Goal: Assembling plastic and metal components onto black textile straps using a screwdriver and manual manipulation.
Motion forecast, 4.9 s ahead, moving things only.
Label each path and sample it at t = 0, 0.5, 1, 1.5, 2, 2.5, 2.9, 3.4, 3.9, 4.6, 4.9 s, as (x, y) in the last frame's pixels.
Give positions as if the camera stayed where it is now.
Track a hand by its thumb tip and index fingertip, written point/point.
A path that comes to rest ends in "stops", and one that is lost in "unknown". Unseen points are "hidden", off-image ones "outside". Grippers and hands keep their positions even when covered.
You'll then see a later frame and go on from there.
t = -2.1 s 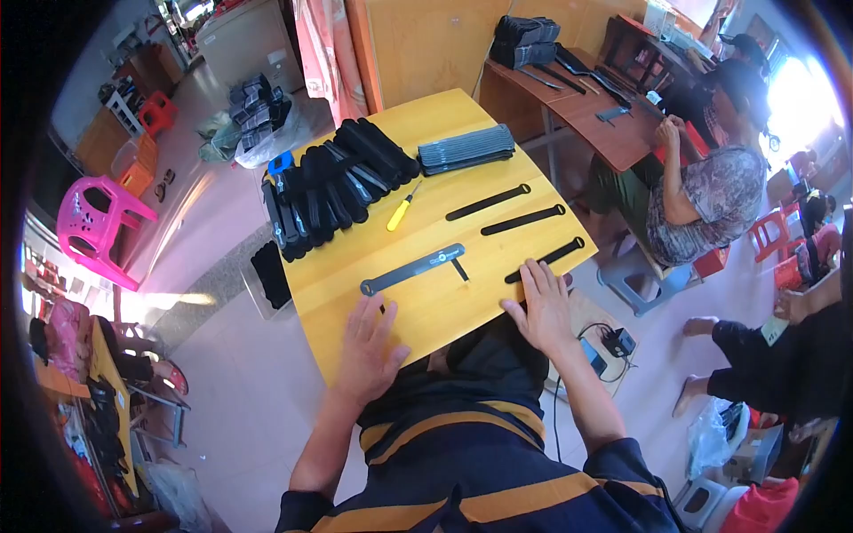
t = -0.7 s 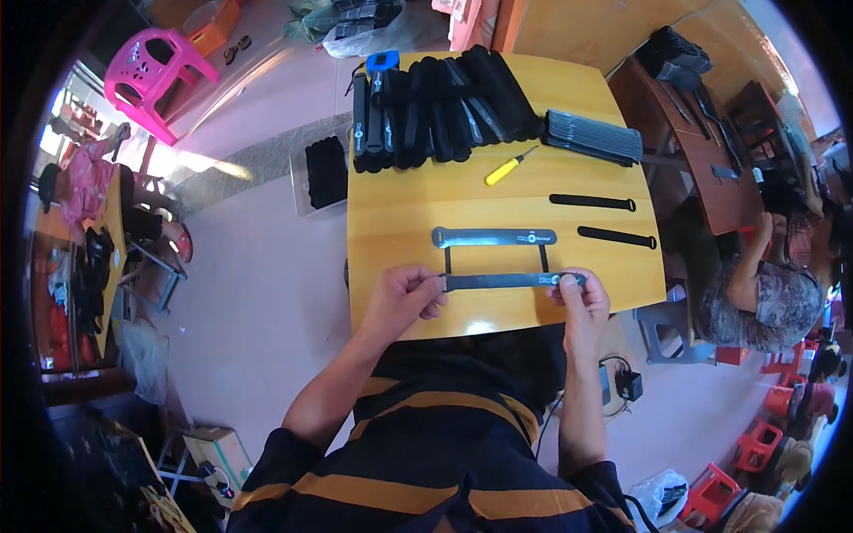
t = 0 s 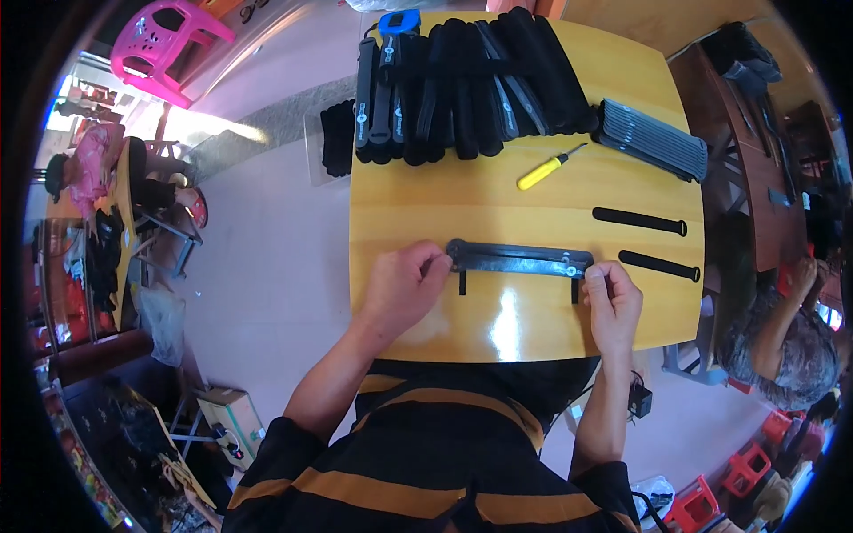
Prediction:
left hand: (444, 261)/(440, 268) (445, 260)/(437, 270) (446, 259)/(436, 270) (445, 258)/(437, 266) (447, 258)/(436, 267) (447, 258)/(436, 266) (447, 256)/(437, 265) (449, 256)/(438, 264) (449, 257)/(440, 262) (463, 298)/(460, 263) (485, 315)/(483, 256)
right hand: (592, 267)/(588, 279) (590, 266)/(587, 277) (590, 266)/(586, 277) (586, 266)/(585, 275) (588, 264)/(589, 274) (588, 262)/(590, 275) (589, 262)/(590, 274) (587, 261)/(590, 273) (584, 260)/(589, 269) (532, 287)/(552, 259) (497, 307)/(529, 254)

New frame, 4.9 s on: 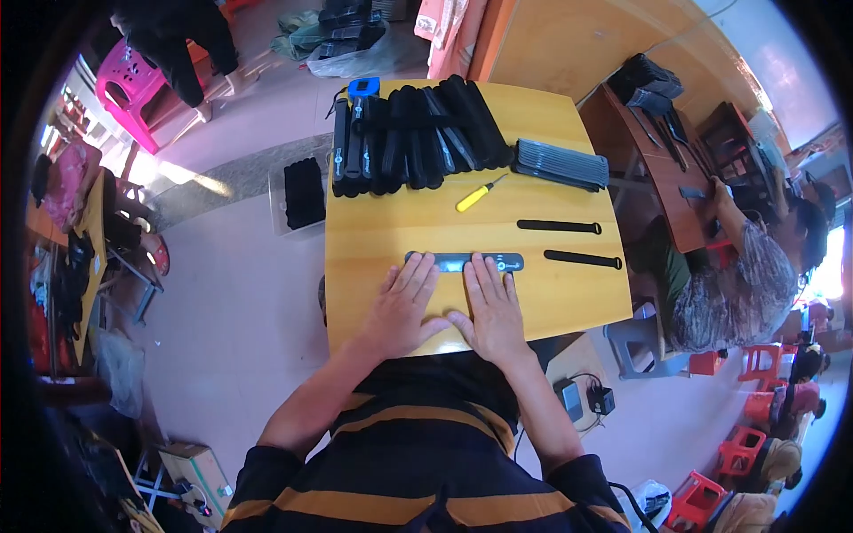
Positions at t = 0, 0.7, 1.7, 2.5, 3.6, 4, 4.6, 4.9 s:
black strap with buckle and logo: (584, 259) (584, 259) (584, 259) (578, 281) (513, 330) (503, 323) (479, 296) (471, 280)
left hand: (441, 321)/(434, 268) (436, 314)/(422, 260) (427, 306)/(419, 261) (415, 307)/(409, 262) (449, 354)/(452, 343) (441, 351)/(437, 360) (413, 309)/(411, 322) (405, 290)/(403, 302)
right hand: (450, 312)/(471, 265) (486, 298)/(519, 260) (464, 309)/(485, 263) (545, 304)/(570, 278) (532, 320)/(532, 314) (528, 314)/(529, 308) (535, 291)/(530, 290) (529, 281)/(527, 278)

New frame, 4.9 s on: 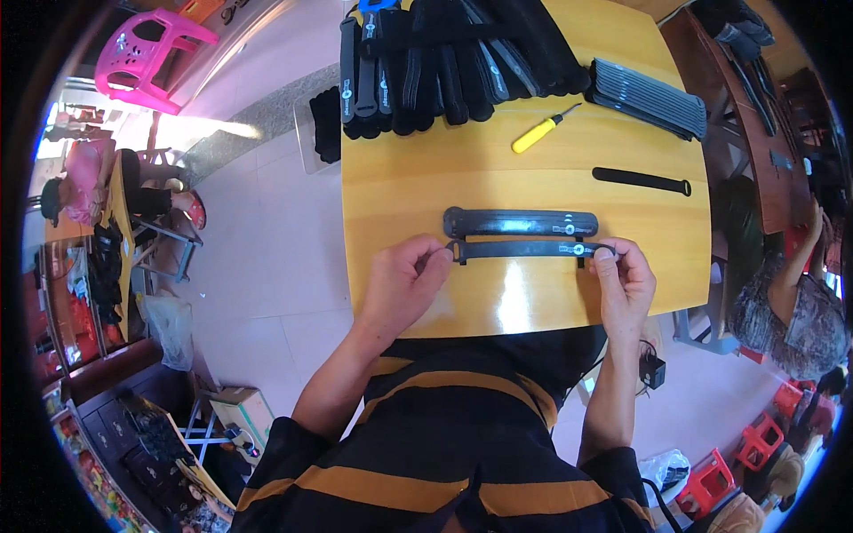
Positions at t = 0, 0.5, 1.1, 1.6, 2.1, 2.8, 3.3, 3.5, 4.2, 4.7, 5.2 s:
black strap with buckle and logo: (528, 248) (523, 236) (521, 232) stops
left hand: (445, 252)/(443, 267) (443, 240)/(437, 250) (443, 237)/(436, 248) (445, 234)/(437, 246) (444, 238)/(434, 250) (443, 234)/(434, 246) (444, 232)/(435, 243) (443, 233)/(435, 244) (448, 228)/(439, 237) (445, 262)/(444, 234) (470, 281)/(468, 225)
right hand: (600, 250)/(598, 245) (596, 239)/(595, 234) (594, 235)/(592, 230) (595, 234)/(592, 232) (594, 234)/(592, 232) (591, 232)/(592, 233) (592, 232)/(594, 235) (591, 232)/(594, 234) (591, 229)/(600, 234) (545, 253)/(558, 227) (507, 275)/(536, 218)

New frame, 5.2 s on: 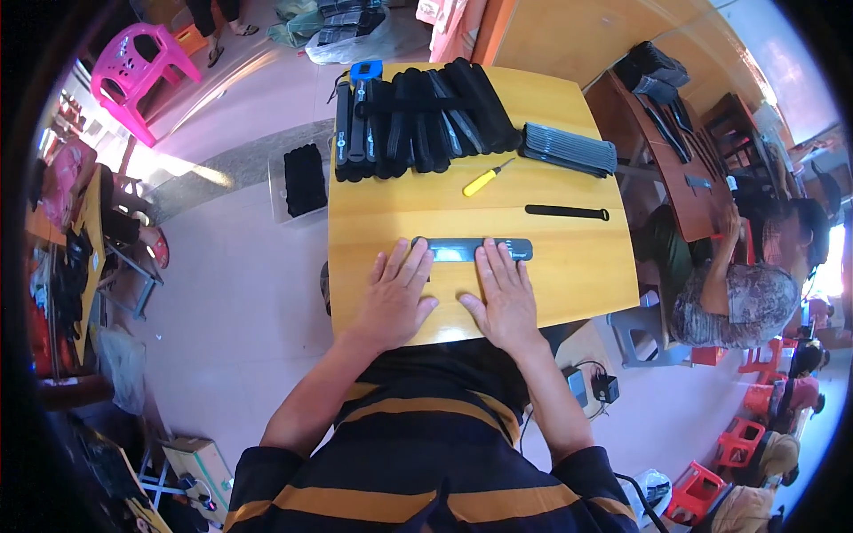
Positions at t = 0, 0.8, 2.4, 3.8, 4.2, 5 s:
black strap with buckle and logo: (566, 212) (566, 212) (568, 212) (561, 312) (522, 312) (494, 299)
left hand: (431, 304)/(429, 256) (430, 306)/(420, 252) (405, 286)/(388, 236) (466, 348)/(471, 315) (464, 340)/(463, 343) (428, 315)/(428, 318)
right hand: (462, 296)/(483, 248) (496, 291)/(529, 246) (553, 230)/(577, 202) (550, 319)/(558, 310) (518, 313)/(520, 304) (545, 292)/(540, 293)

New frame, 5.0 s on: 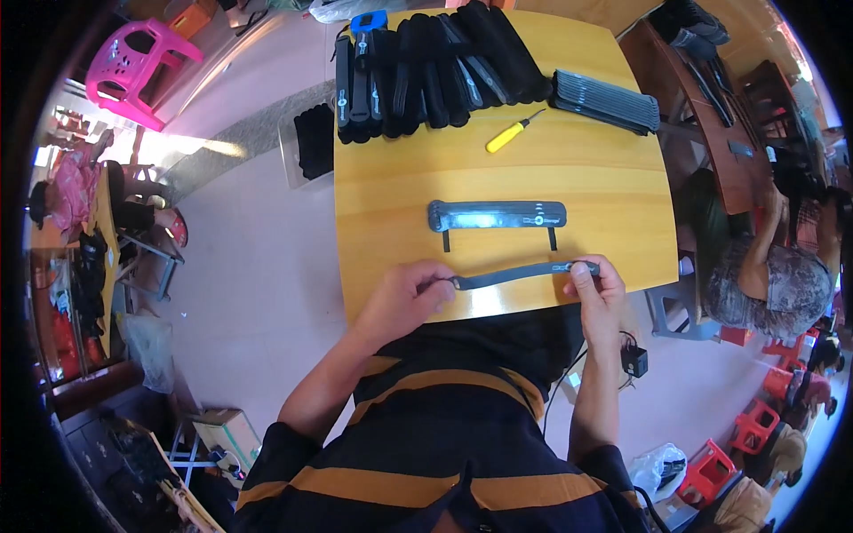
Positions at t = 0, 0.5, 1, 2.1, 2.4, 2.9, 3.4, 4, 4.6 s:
black strap with buckle and logo: (522, 272) (502, 241) (498, 236) (497, 233) (497, 231) (498, 231) (497, 231) (498, 227) (496, 221)
left hand: (449, 288)/(450, 290) (430, 244)/(428, 253) (425, 234)/(423, 247) (426, 234)/(420, 243) (424, 231)/(420, 243) (427, 231)/(419, 244) (424, 230)/(418, 239) (426, 229)/(419, 236) (425, 222)/(419, 228)
right hand: (579, 263)/(574, 264) (571, 237)/(569, 247) (566, 232)/(567, 242) (563, 227)/(566, 237) (562, 225)/(565, 235) (561, 226)/(565, 237) (559, 226)/(563, 236) (560, 222)/(564, 233) (557, 216)/(561, 224)

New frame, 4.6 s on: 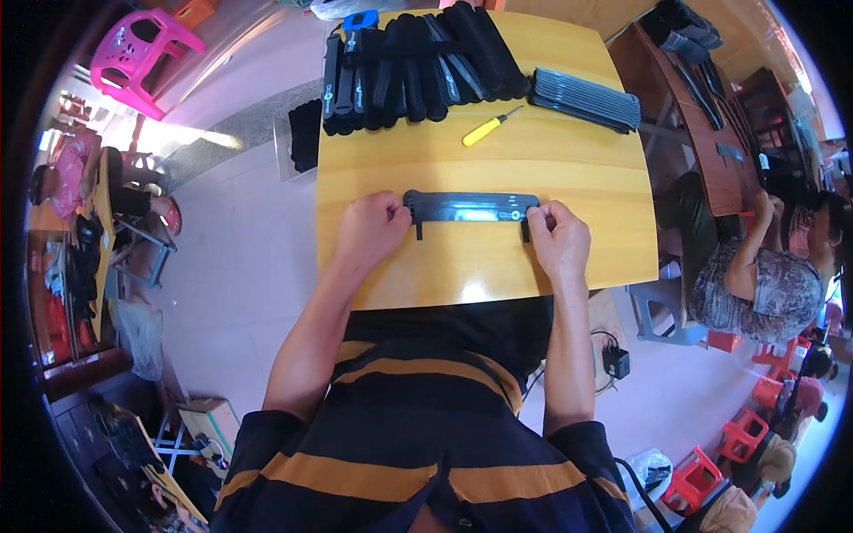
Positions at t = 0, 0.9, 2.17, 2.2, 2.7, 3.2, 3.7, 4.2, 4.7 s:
right hand: (532, 210)/(538, 219) (534, 212)/(539, 223) (536, 223)/(540, 234) (536, 222)/(540, 234) (535, 219)/(538, 229) (537, 214)/(542, 222) (538, 212)/(542, 221) (535, 211)/(542, 220) (536, 214)/(557, 223)

